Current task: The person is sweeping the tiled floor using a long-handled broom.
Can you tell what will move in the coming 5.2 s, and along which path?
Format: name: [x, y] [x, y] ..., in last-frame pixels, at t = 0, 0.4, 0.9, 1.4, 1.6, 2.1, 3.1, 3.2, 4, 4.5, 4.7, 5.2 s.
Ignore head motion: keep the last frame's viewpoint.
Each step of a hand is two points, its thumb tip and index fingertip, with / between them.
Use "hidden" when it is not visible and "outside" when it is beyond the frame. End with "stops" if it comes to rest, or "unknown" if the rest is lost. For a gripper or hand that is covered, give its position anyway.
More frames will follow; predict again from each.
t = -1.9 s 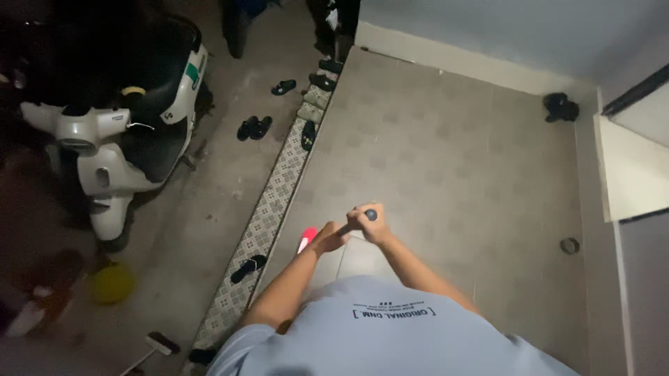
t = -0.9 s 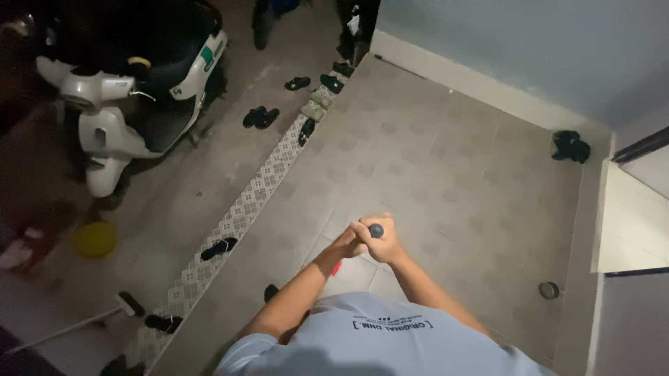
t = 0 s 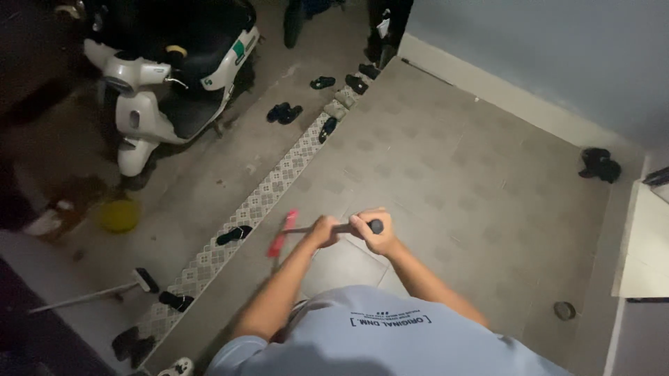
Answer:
long-handled broom with red and green head: [310, 230] [331, 253] [265, 241] [327, 255] [320, 269] [299, 252] [431, 301] [419, 290] [434, 272] [413, 252] [370, 225] [337, 195]
left hand: [339, 232]/[336, 231] [354, 244]/[357, 234] [303, 250]/[301, 247] [357, 257]/[351, 260] [350, 258]/[347, 260] [332, 255]/[331, 254] [443, 295]/[447, 286] [437, 287]/[436, 283] [448, 286]/[447, 280] [431, 255]/[436, 252] [397, 235]/[395, 231] [372, 211]/[368, 209]
right hand: [353, 217]/[361, 233] [330, 222]/[341, 236] [325, 243]/[330, 258] [304, 261]/[311, 277] [317, 245]/[331, 261] [356, 269]/[363, 284] [470, 302]/[481, 320] [467, 293]/[480, 311] [480, 314]/[496, 336] [451, 256]/[464, 272] [424, 231]/[435, 246] [400, 203]/[409, 220]

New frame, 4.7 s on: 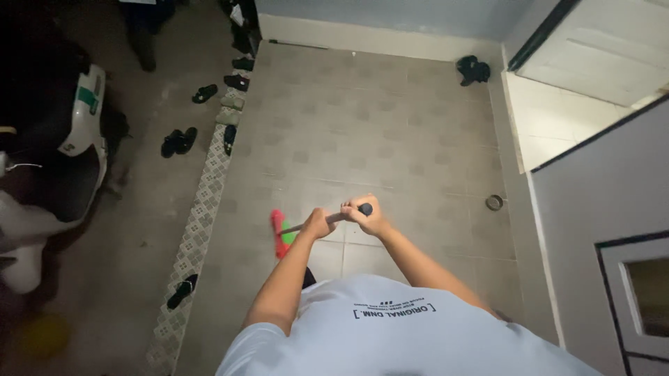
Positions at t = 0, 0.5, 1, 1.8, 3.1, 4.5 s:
long-handled broom with red and green head: [303, 226] [260, 213] [304, 201] [292, 179] [334, 108] [262, 81]
left hand: [335, 224]/[332, 220] [303, 213]/[299, 212] [334, 207]/[334, 203] [327, 180]/[324, 181] [359, 122]/[354, 123] [299, 98]/[296, 100]
right hand: [345, 208]/[360, 216] [314, 193]/[328, 204] [298, 185]/[309, 195] [342, 146]/[354, 154] [385, 76]/[399, 87] [288, 21]/[296, 41]

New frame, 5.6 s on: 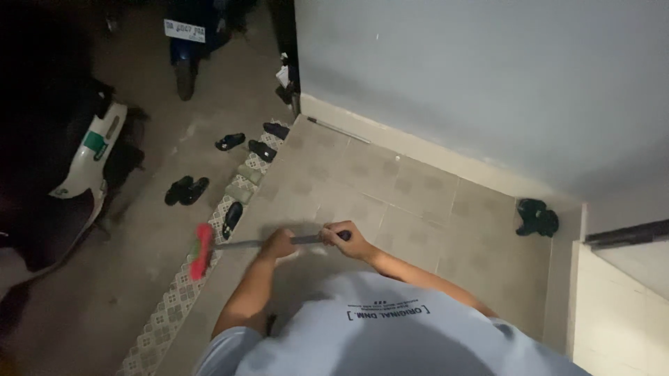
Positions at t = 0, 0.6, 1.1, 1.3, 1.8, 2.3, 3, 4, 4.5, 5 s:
long-handled broom with red and green head: [259, 243] [364, 226] [309, 210] [293, 204] [349, 178] [300, 171] [376, 142] [354, 153] [347, 181] [296, 240]
left hand: [299, 246]/[294, 239] [378, 218]/[376, 211] [335, 216]/[330, 218] [324, 213]/[322, 212] [358, 188]/[355, 186] [336, 182]/[327, 181] [386, 167]/[389, 162] [367, 159]/[362, 163] [353, 184]/[347, 198] [310, 218]/[302, 207]
right hand: [325, 232]/[329, 244] [372, 206]/[383, 210] [381, 204]/[370, 216] [383, 198]/[369, 214] [342, 164]/[347, 174] [348, 154]/[353, 165] [376, 128]/[395, 132] [399, 103]/[413, 110] [364, 135]/[368, 132] [308, 208]/[308, 210]

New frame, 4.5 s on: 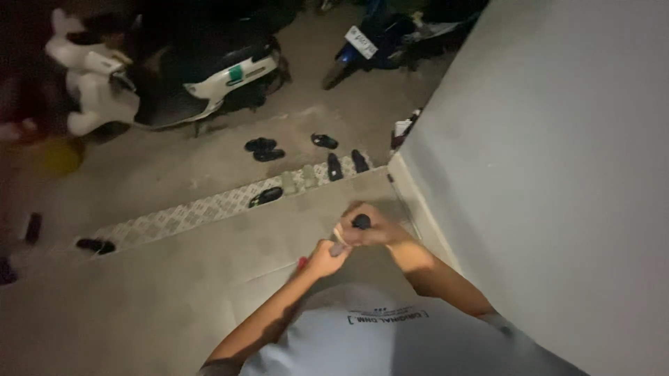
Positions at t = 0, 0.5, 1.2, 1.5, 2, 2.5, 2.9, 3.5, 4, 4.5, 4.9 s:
long-handled broom with red and green head: [332, 252] [263, 256] [220, 305] [183, 372] [163, 335] [100, 258] [93, 345] outside [7, 337] outside outside
left hand: [352, 251]/[338, 256] [300, 244]/[303, 229] [249, 272]/[243, 270] [209, 325]/[204, 318] [190, 295]/[190, 290] [150, 246]/[155, 243] [132, 296]/[134, 298] [127, 371]/[123, 363] [100, 298]/[92, 302] [32, 264]/[24, 266] [51, 309]/[49, 308]
right hand: [349, 242]/[364, 238] [274, 249]/[280, 248] [206, 294]/[220, 295] [171, 324]/[187, 322] [134, 289]/[160, 282] [82, 296]/[99, 268] [34, 302]/[63, 287] outside/[61, 375] outside outside outside

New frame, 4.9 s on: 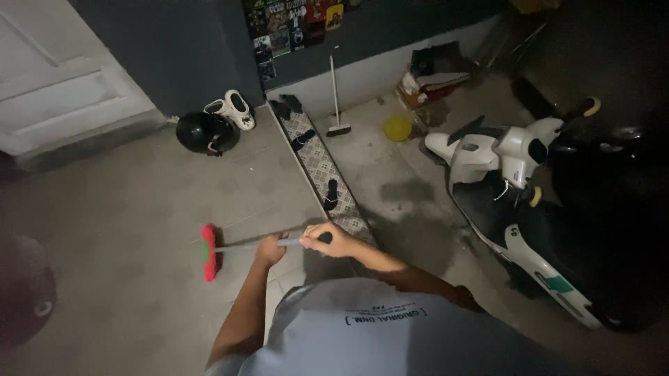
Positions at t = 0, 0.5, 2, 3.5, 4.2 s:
long-handled broom with red and green head: [258, 245] [309, 209] [221, 187] [250, 127] [153, 149]
left hand: [284, 242]/[285, 236] [329, 223]/[335, 212] [262, 194]/[269, 186] [284, 148]/[284, 145] [200, 163]/[200, 164]
right hand: [303, 243]/[309, 247] [328, 220]/[345, 224] [225, 162]/[245, 178] [235, 97]/[250, 106] [159, 90]/[176, 106]

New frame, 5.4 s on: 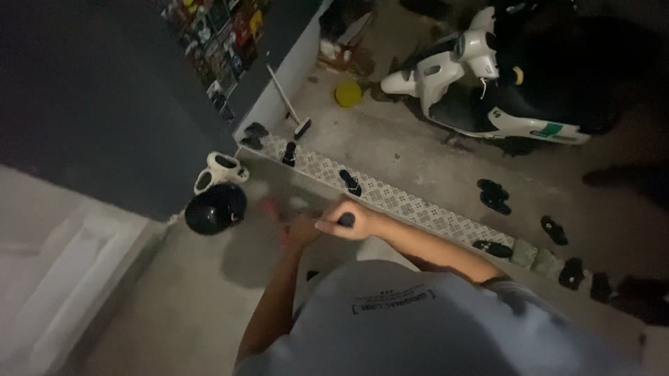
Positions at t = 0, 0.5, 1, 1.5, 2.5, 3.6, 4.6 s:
long-handled broom with red and green head: [300, 223] [278, 309] [300, 265] [198, 368] outside outside outside
left hand: [315, 244]/[310, 236] [299, 287]/[294, 279] [313, 253]/[311, 245] [241, 325]/[241, 314] [167, 364]/[166, 356] [133, 346]/[129, 338] outside/[68, 374]
right hand: [320, 227]/[343, 233] [310, 278]/[330, 276] [282, 304]/[306, 297] [194, 349]/[218, 350] outside [63, 362]/[69, 364] outside

